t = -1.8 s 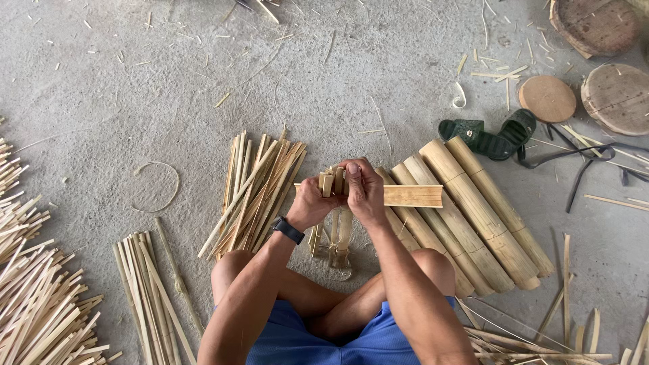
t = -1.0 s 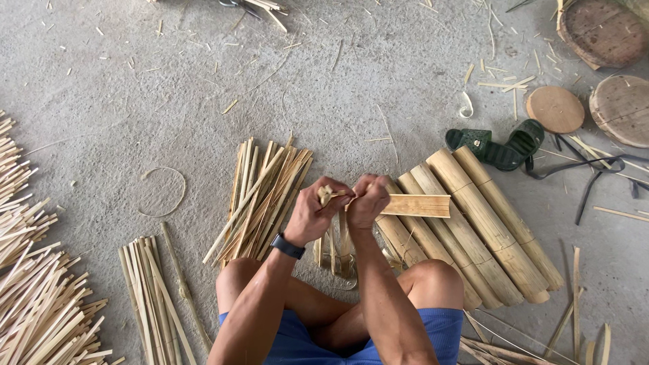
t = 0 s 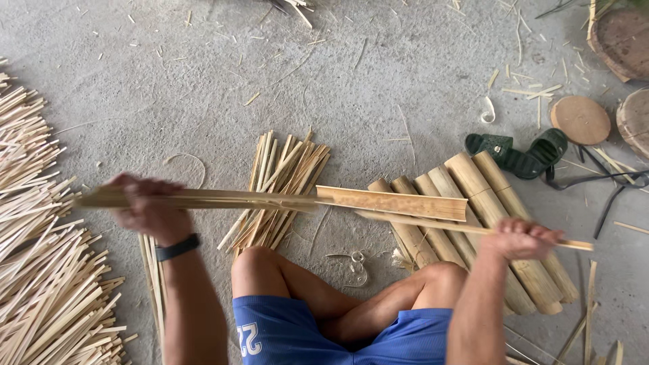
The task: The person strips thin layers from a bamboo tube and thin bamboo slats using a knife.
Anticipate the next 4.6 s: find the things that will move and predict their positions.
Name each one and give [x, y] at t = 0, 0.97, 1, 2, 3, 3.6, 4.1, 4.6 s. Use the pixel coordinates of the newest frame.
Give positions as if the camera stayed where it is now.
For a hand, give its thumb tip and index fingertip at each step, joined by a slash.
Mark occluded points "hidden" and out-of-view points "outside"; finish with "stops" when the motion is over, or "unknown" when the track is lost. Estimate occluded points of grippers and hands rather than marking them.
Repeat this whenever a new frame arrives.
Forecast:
bunch of split bamboo slats: [198, 199] [335, 162] [329, 159] [278, 207] stops
half-round bamboo section: [391, 203] [391, 203] [391, 203] [394, 206] [346, 208] [345, 213] [339, 216] [359, 217]
left hand: [127, 182]/[124, 176] [322, 193]/[318, 186] [314, 189]/[310, 180] [409, 240]/[403, 202] [357, 168]/[349, 180] [348, 171]/[338, 180] [335, 174]/[328, 179] [337, 155]/[343, 178]
right hand: [565, 238]/[534, 241] [392, 189]/[404, 174] [401, 187]/[422, 176] [442, 214]/[455, 206] [388, 165]/[365, 185] [405, 166]/[385, 189] [404, 164]/[392, 175] [350, 178]/[352, 168]

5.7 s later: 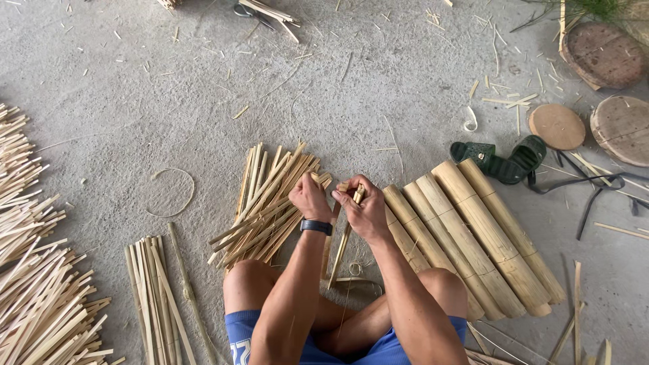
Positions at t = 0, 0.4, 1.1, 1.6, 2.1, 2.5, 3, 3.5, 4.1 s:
half-round bamboo section: [345, 225] [365, 229] [364, 227] [386, 242] [371, 214] [368, 207] [352, 216] [408, 246] [391, 223]
left hand: [308, 171]/[314, 181] [272, 176]/[283, 196] [361, 227]/[354, 212] [306, 177]/[286, 167] [382, 191]/[381, 188] [380, 171]/[371, 182] [342, 171]/[346, 181] [317, 198]/[324, 207] [377, 231]/[382, 219]
right hand: [336, 192]/[343, 192] [366, 192]/[373, 194] [360, 199]/[364, 192] [407, 207]/[405, 215] [390, 191]/[373, 196] [386, 182]/[370, 187] [383, 178]/[361, 197] [485, 220]/[461, 224] [432, 215]/[412, 208]

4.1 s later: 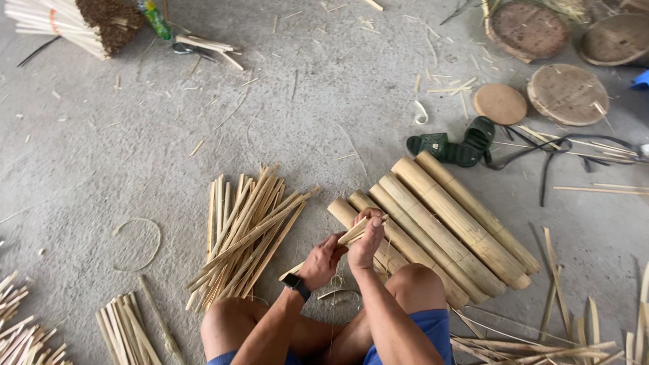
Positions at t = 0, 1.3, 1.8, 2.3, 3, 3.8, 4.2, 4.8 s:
loose pile of thin bamboo slats: [243, 237] [228, 226] [218, 235] stops
hollow bamboo tube: [376, 249] [376, 249] [376, 249] [374, 231] [316, 232] [287, 225] [301, 244] [291, 223]
long dark knife: hidden hidden hidden hidden [441, 314] [405, 305] [384, 305] [395, 302]
left hand: [338, 247]/[343, 233] [267, 261]/[215, 235] [326, 219]/[303, 220] [357, 210]/[349, 212] [339, 221]/[316, 196] [308, 224]/[293, 210] [327, 236]/[305, 212] [312, 218]/[290, 207]

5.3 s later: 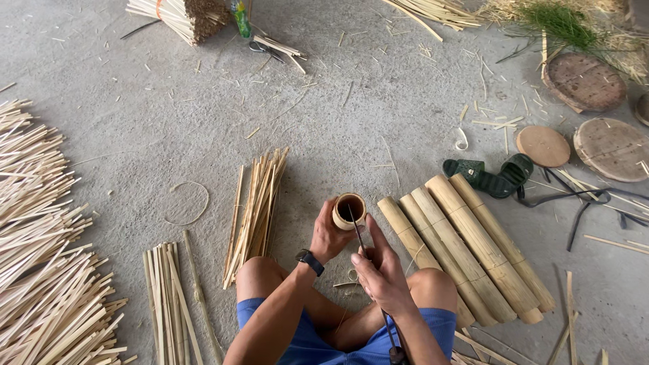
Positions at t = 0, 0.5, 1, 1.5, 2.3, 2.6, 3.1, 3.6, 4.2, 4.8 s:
long dark knife: [369, 267] [367, 261] [370, 260] [376, 262] [352, 267] [352, 265] [361, 272] [365, 271] [352, 270] [357, 274]
left hand: [360, 228]/[343, 199] [359, 188]/[356, 136] [347, 224]/[346, 192] [341, 221]/[337, 212] [338, 232]/[339, 223] [337, 232]/[339, 223] [405, 234]/[409, 205] [331, 223]/[329, 215] [335, 235]/[337, 224] [396, 228]/[396, 205]
right hand: [357, 260]/[366, 218] [353, 256]/[369, 211] [355, 256]/[363, 205] [363, 260]/[369, 210] [344, 261]/[360, 212] [343, 260]/[359, 212] [342, 251]/[347, 236] [350, 263]/[357, 210] [343, 261]/[361, 209] [341, 256]/[348, 238]

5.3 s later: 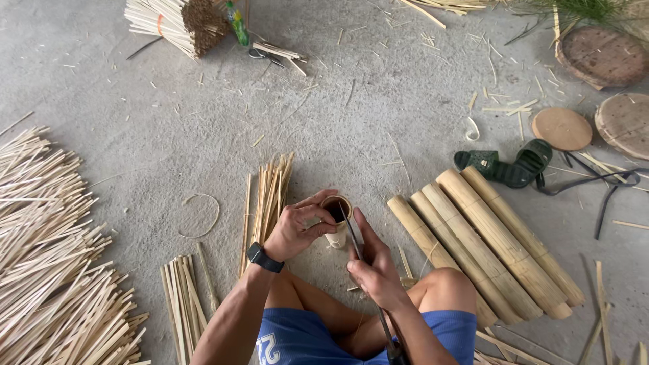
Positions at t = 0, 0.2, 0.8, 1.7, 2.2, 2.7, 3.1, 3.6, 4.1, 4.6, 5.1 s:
hollow bamboo tube: [336, 221] [336, 226] [333, 224] [318, 223] [330, 223] [332, 222] [343, 223] [339, 219] stops
long dark knife: [364, 270] [353, 273] [352, 270] [348, 270] [347, 271] [350, 270] [366, 274] [367, 266] [354, 269] [365, 274] [363, 272]
left hand: [334, 232]/[333, 224] [336, 238]/[338, 229] [335, 224]/[333, 221] [322, 239]/[319, 229] [330, 239]/[330, 228] [336, 232]/[334, 226] [386, 226]/[387, 204] [336, 226]/[335, 217] [333, 233]/[339, 223] [406, 236]/[410, 208] [335, 232]/[335, 222]
right hand: [351, 267]/[356, 214] [345, 265]/[361, 212] [339, 262]/[357, 209] [335, 267]/[340, 213] [337, 266]/[354, 210] [341, 266]/[355, 212] [343, 254]/[353, 240] [355, 265]/[361, 212] [346, 262]/[365, 207] [343, 259]/[349, 237] [350, 261]/[358, 210]

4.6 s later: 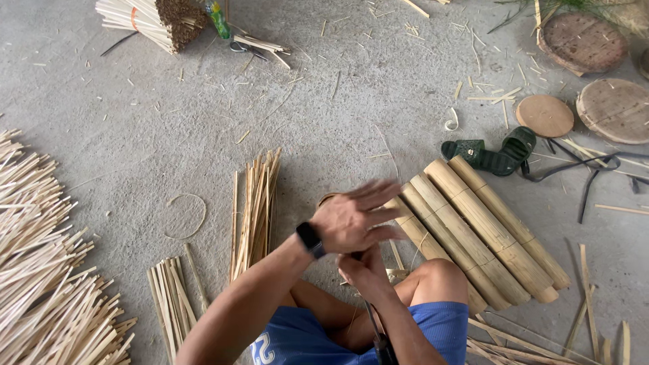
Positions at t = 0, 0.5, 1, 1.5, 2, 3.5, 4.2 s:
long dark knife: [358, 273] [356, 271] [347, 273] [351, 274] [354, 272] [342, 271] [351, 275]
left hand: [397, 234]/[401, 205] [327, 231]/[326, 222] [331, 240]/[332, 228] [359, 231]/[357, 212] [335, 236]/[336, 228] [325, 238]/[327, 227] [397, 244]/[405, 218]
right hand: [336, 259]/[342, 236] [343, 260]/[350, 209] [339, 266]/[358, 207] [335, 267]/[349, 226] [349, 264]/[365, 214] [334, 269]/[349, 210] [332, 265]/[338, 249]

